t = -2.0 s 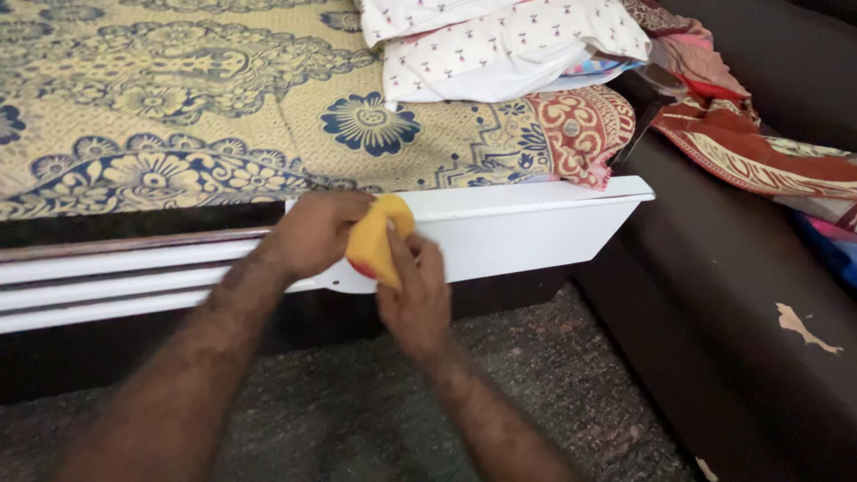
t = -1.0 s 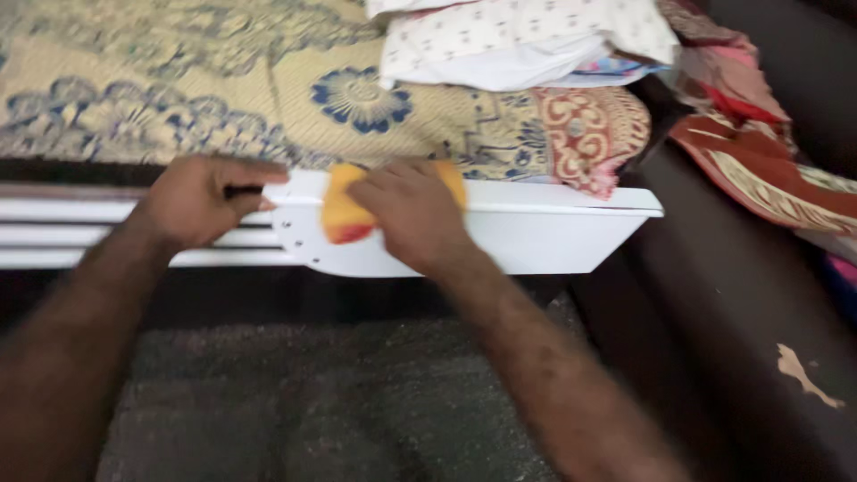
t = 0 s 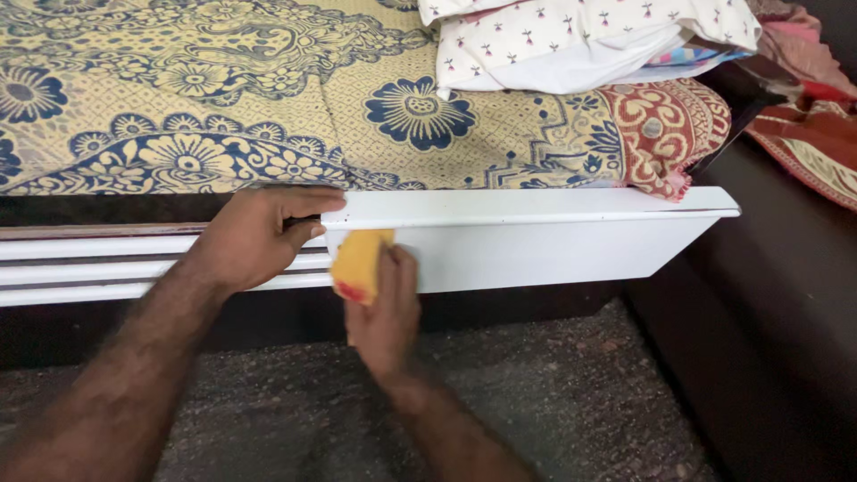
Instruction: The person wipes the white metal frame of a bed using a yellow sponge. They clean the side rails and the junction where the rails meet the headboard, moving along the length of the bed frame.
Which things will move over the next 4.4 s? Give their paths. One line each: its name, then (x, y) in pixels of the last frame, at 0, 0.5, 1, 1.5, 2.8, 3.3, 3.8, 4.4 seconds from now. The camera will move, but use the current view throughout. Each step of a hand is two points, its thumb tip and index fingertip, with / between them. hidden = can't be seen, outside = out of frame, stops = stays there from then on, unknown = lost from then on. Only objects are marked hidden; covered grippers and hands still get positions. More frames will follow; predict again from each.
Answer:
yellow sponge: (362, 265) (557, 274) (426, 262) (466, 255) (654, 190) (692, 185) (583, 229) (620, 201)
right hand: (348, 284)/(376, 243) (570, 259)/(571, 243) (427, 246)/(430, 234) (475, 242)/(471, 227) (639, 211)/(616, 180) (718, 203)/(712, 173) (571, 271)/(561, 223) (635, 212)/(620, 182)

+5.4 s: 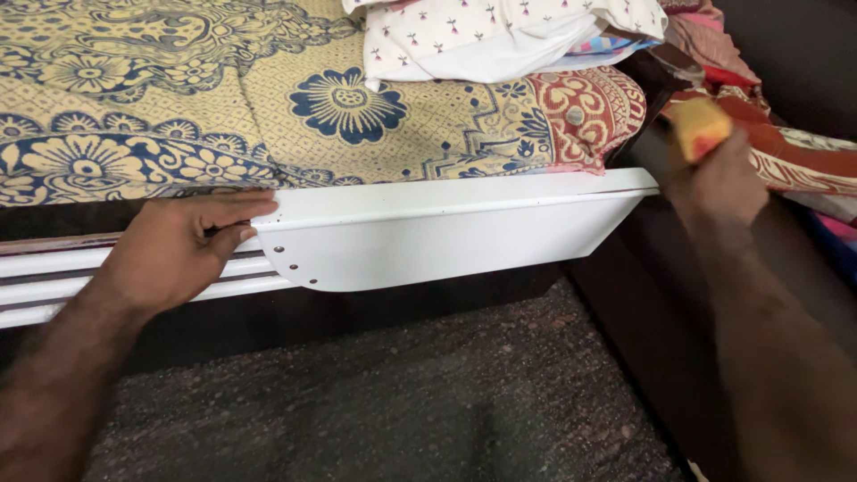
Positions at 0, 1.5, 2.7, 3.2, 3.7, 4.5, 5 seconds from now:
yellow sponge: (698, 129) (659, 84) (657, 146) (656, 170) (668, 157) (674, 151) (682, 141)
right hand: (678, 150)/(719, 136) (672, 58)/(704, 24) (655, 169)/(659, 158) (647, 184)/(648, 146) (648, 173)/(648, 153) (649, 166)/(645, 160) (634, 171)/(632, 157)

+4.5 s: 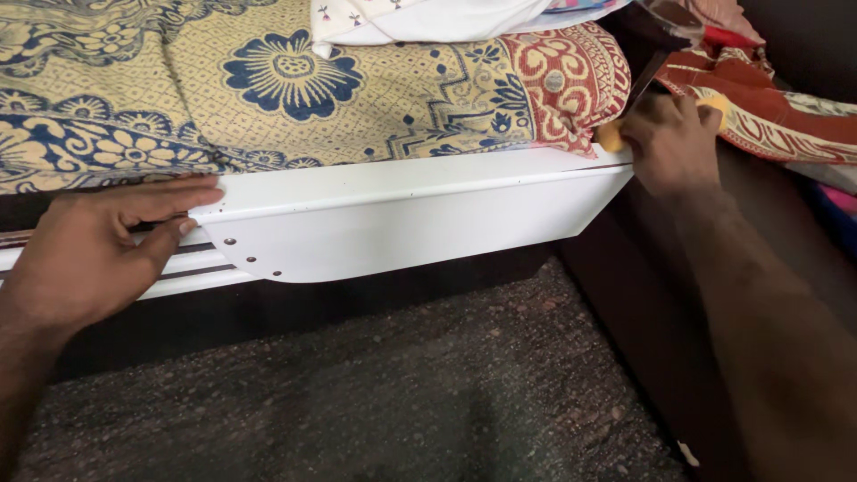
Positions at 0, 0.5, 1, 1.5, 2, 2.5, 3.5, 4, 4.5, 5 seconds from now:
yellow sponge: (659, 122) (667, 111) (675, 95) (669, 89) (658, 96) (641, 139) (505, 201) (330, 243) (275, 205) (120, 225)
left hand: (189, 229)/(212, 196) (193, 227)/(212, 202) (195, 226)/(209, 199) (185, 227)/(207, 197) (188, 225)/(210, 197) (194, 227)/(214, 198) (212, 236)/(221, 187) (174, 262)/(202, 203) (86, 288)/(40, 222) (146, 289)/outside
right hand: (632, 139)/(628, 132) (616, 144)/(615, 129) (607, 144)/(618, 136) (608, 140)/(617, 138) (669, 121)/(711, 48) (648, 170)/(669, 144) (468, 219)/(520, 199) (343, 274)/(360, 237) (282, 253)/(304, 190) (202, 307)/(201, 223)

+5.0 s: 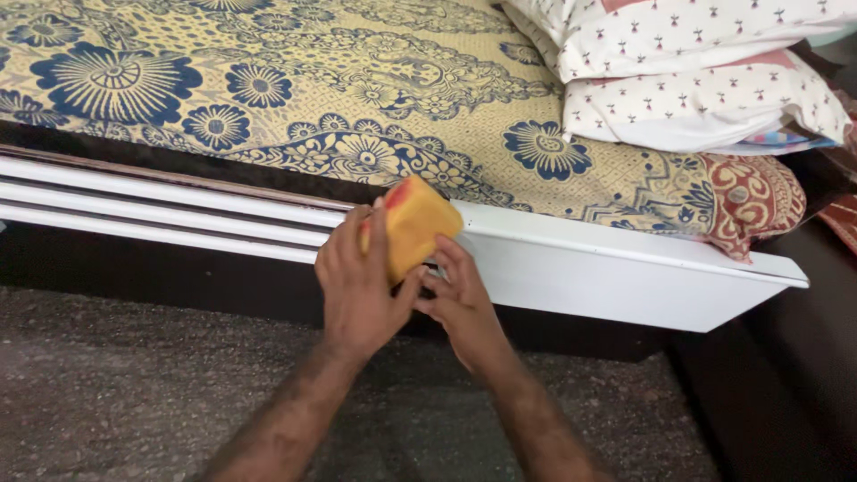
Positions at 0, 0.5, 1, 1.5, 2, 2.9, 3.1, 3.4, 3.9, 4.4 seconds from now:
yellow sponge: (412, 226) (399, 208) (416, 206) (335, 194) (248, 177) (450, 233) (373, 235) (230, 242) (368, 260) (439, 251)
left hand: (415, 272)/(377, 205) (416, 228)/(449, 187) (441, 232)/(472, 201) (355, 222)/(386, 195) (266, 201)/(297, 162) (472, 261)/(503, 235) (388, 274)/(420, 253) (241, 268)/(263, 226) (377, 242)/(361, 232) (435, 269)/(441, 243)
right hand: (431, 297)/(441, 239) (539, 246)/(543, 229) (498, 247)/(508, 213) (493, 248)/(506, 211) (489, 262)/(509, 212) (492, 273)/(509, 219) (497, 273)/(500, 223) (516, 258)/(546, 225) (521, 253)/(551, 223) (524, 253)/(554, 220)

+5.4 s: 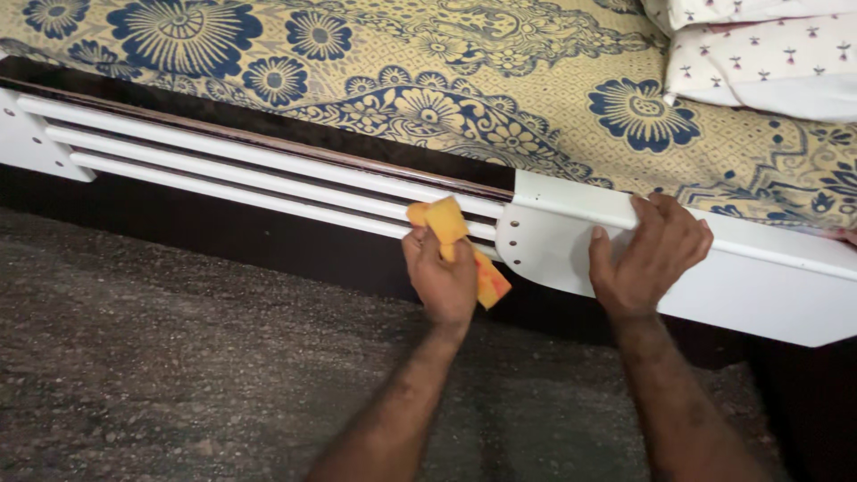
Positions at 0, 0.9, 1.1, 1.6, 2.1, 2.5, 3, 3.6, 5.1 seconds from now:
yellow sponge: (455, 248) (320, 238) (377, 247) (462, 256) (470, 276) (415, 305) (460, 295) (393, 273) (470, 304)
left hand: (459, 242)/(445, 220) (329, 249)/(306, 208) (382, 250)/(354, 221) (472, 272)/(451, 239) (445, 304)/(473, 269) (410, 299)/(397, 273) (441, 287)/(444, 271) (399, 262)/(378, 245) (463, 262)/(458, 268)
right hand: (597, 232)/(637, 199) (589, 234)/(628, 202) (587, 237)/(631, 203) (581, 234)/(634, 198) (578, 234)/(627, 195) (576, 236)/(626, 196) (581, 241)/(627, 199) (587, 230)/(631, 203) (580, 242)/(617, 201)

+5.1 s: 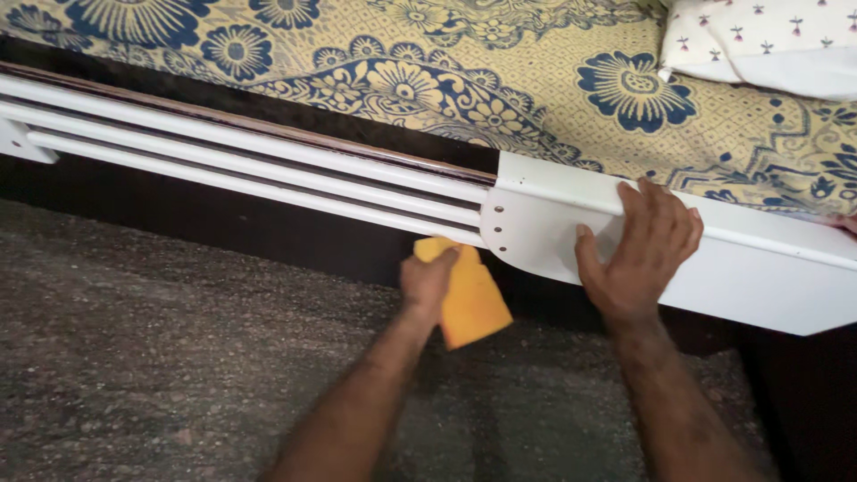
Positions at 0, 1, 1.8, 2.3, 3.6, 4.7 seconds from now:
yellow sponge: (463, 291) (354, 251) (464, 301) (239, 234) (250, 233) (514, 300)
left hand: (457, 247)/(451, 253) (325, 215)/(320, 211) (458, 260)/(447, 267) (239, 204)/(233, 213) (252, 205)/(231, 198) (497, 292)/(487, 283)

